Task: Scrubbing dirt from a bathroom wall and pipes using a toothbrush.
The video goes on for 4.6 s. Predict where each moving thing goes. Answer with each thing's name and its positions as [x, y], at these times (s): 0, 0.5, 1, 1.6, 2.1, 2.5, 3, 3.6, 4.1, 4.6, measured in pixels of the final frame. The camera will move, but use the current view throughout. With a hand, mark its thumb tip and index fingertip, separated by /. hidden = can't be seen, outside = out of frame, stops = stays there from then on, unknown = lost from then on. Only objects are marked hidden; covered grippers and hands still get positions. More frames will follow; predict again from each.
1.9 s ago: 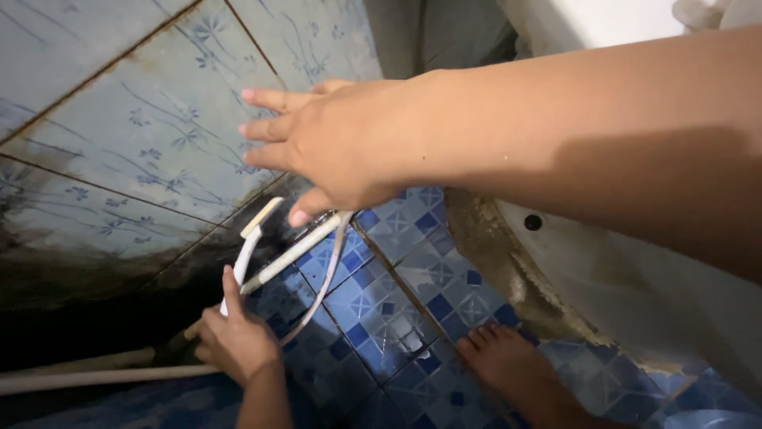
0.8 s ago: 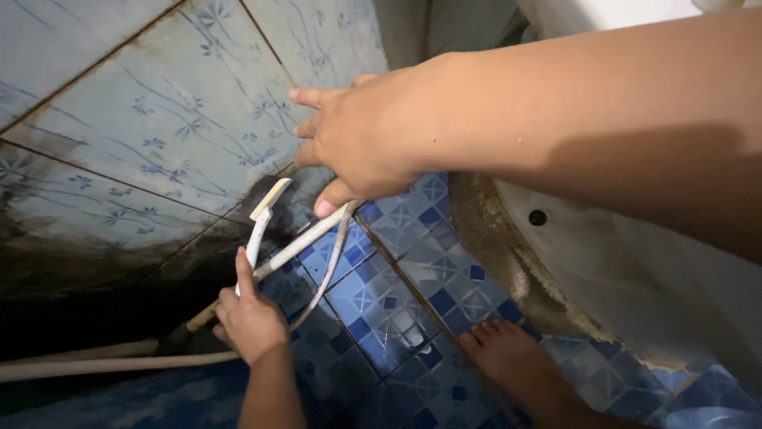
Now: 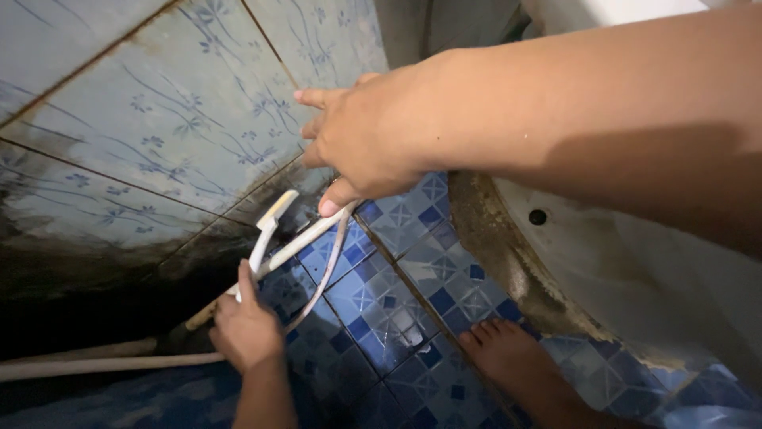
right hand: [327, 219]/[307, 161] [328, 223]/[309, 164] [330, 221]/[311, 165] [334, 224]/[319, 170] [338, 225]/[324, 169] [336, 228]/[324, 174] [475, 354]/[470, 340] [479, 357]/[467, 340] [478, 347]/[475, 334] [471, 355]/[468, 343]

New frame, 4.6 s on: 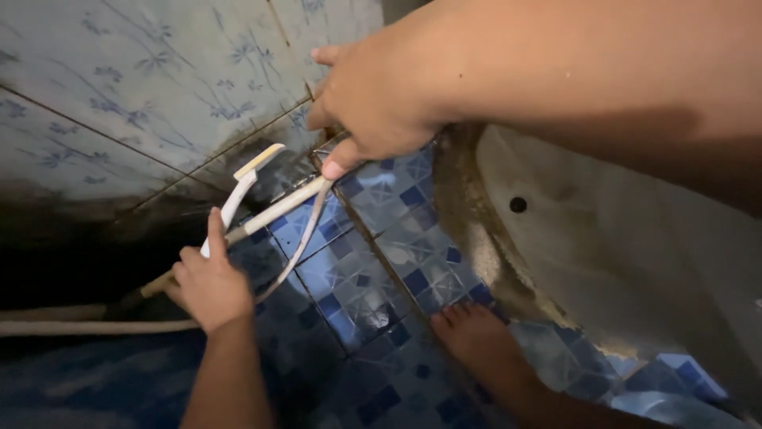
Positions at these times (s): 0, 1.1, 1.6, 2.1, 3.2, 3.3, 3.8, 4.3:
white long-handled scrub brush: [232, 204] [241, 220] [235, 202] [230, 208] [242, 228] [237, 225] [238, 233] [242, 207]
left hand: [219, 260]/[215, 212] [226, 268]/[225, 223] [225, 260]/[219, 208] [221, 264]/[215, 214] [227, 273]/[225, 230] [221, 271]/[220, 228] [225, 275]/[223, 236] [229, 262]/[225, 213]

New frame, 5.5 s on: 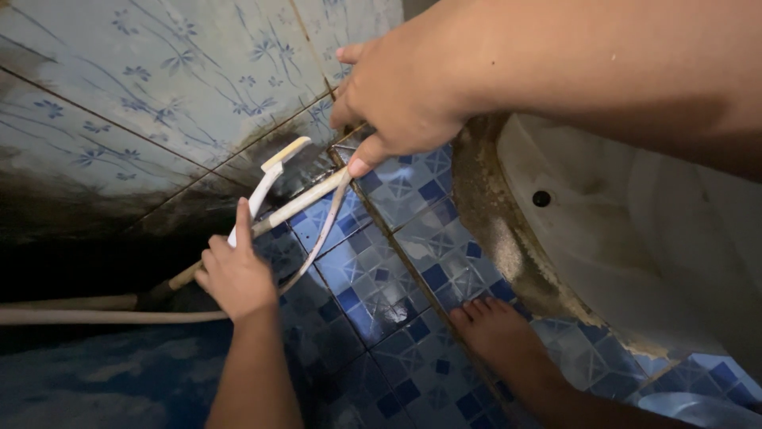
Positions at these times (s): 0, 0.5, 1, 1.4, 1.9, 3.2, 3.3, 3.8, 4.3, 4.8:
white long-handled scrub brush: [257, 197] [267, 213] [273, 192] [256, 209] [255, 203] outside outside outside outside outside
left hand: [243, 251]/[241, 201] [250, 257]/[250, 214] [260, 243]/[258, 194] [255, 248]/[240, 235] [256, 242]/[237, 225] outside outside outside outside outside
right hand: [465, 334]/[462, 321] [465, 337]/[462, 321] [466, 335]/[462, 321] [462, 337]/[461, 324] [464, 336]/[460, 323] [64, 254]/[101, 182] [42, 197]/[84, 144] outside outside outside

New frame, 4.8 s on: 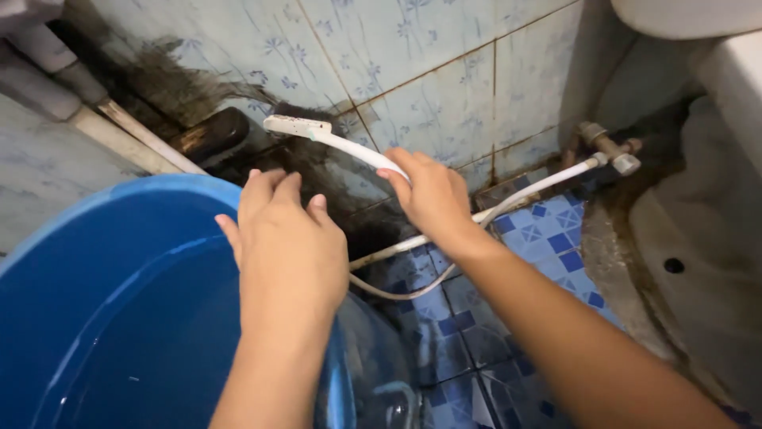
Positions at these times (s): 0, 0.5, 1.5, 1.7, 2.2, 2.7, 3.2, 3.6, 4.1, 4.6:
white long-handled scrub brush: [352, 148] [348, 151] [416, 154] [384, 161] [389, 153] [398, 173] [369, 190] [342, 178] [349, 170] [350, 172]
left hand: [316, 199]/[298, 177] [304, 208]/[280, 173] [308, 218]/[282, 179] [308, 218]/[284, 179] [309, 224]/[285, 182] [316, 213]/[294, 180] [318, 205]/[305, 184] [306, 190]/[309, 170] [293, 183]/[311, 192] [293, 189]/[306, 201]
right hand: [382, 172]/[387, 158] [373, 166]/[381, 158] [439, 178]/[450, 163] [410, 177]/[419, 161] [415, 168]/[425, 155] [419, 191]/[429, 181] [390, 201]/[407, 195] [364, 191]/[382, 188] [372, 183]/[387, 175] [377, 191]/[393, 182]

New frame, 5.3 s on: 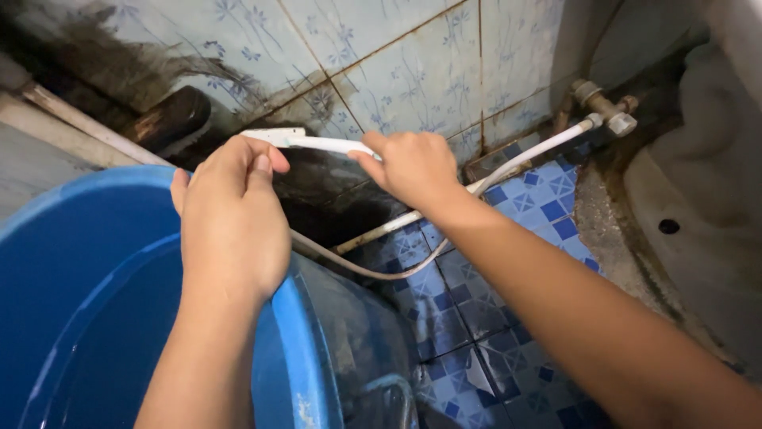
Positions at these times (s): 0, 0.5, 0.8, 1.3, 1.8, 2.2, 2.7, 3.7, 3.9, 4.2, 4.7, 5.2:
white long-handled scrub brush: [326, 144] [338, 171] [359, 197] [288, 183] [335, 187] [405, 194] [370, 185] [428, 169] [423, 171] [396, 173] [358, 168] [364, 188]
left hand: [261, 156]/[277, 170] [260, 155]/[278, 170] [262, 156]/[278, 171] [260, 155]/[278, 172] [261, 156]/[279, 173] [261, 155]/[279, 169] [261, 163]/[280, 171] [319, 209]/[294, 188] [318, 196]/[286, 175] [329, 185]/[281, 165] [316, 178]/[270, 149] [320, 177]/[272, 148]
right hand: [353, 155]/[373, 151] [355, 178]/[375, 175] [368, 206]/[385, 206] [300, 194]/[320, 189] [349, 196]/[371, 195] [416, 199]/[428, 201] [380, 192]/[400, 183] [436, 177]/[457, 171] [434, 175]/[452, 171] [410, 179]/[424, 171] [375, 174]/[392, 166] [374, 198]/[394, 194]

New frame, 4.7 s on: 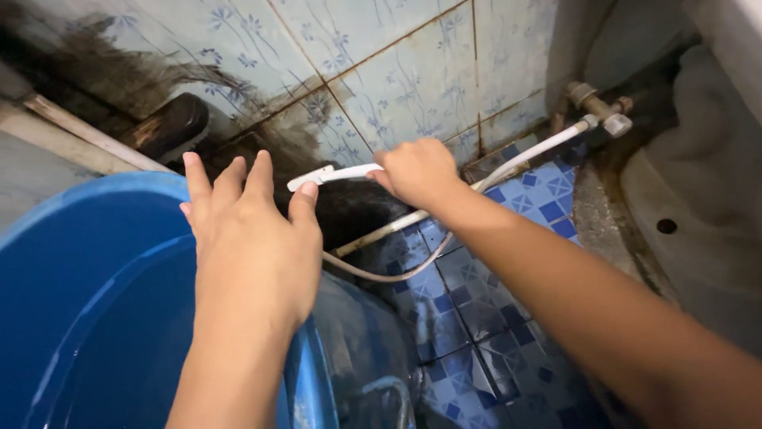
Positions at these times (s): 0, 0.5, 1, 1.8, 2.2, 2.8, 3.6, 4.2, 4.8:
white long-handled scrub brush: [352, 172] [359, 191] [402, 206] [341, 214] [373, 211] [372, 209] [373, 206] [338, 200] [328, 195]
left hand: [306, 184]/[260, 155] [310, 183]/[263, 153] [307, 184]/[262, 153] [312, 184]/[270, 156] [310, 185]/[273, 156] [309, 188]/[272, 157] [306, 190]/[271, 156] stops
right hand: [370, 177]/[387, 169] [369, 201]/[389, 197] [416, 210]/[421, 209] [358, 219]/[369, 223] [386, 218]/[399, 215] [385, 214]/[395, 210] [385, 212]/[402, 206] [351, 205]/[377, 200] [348, 201]/[369, 196]

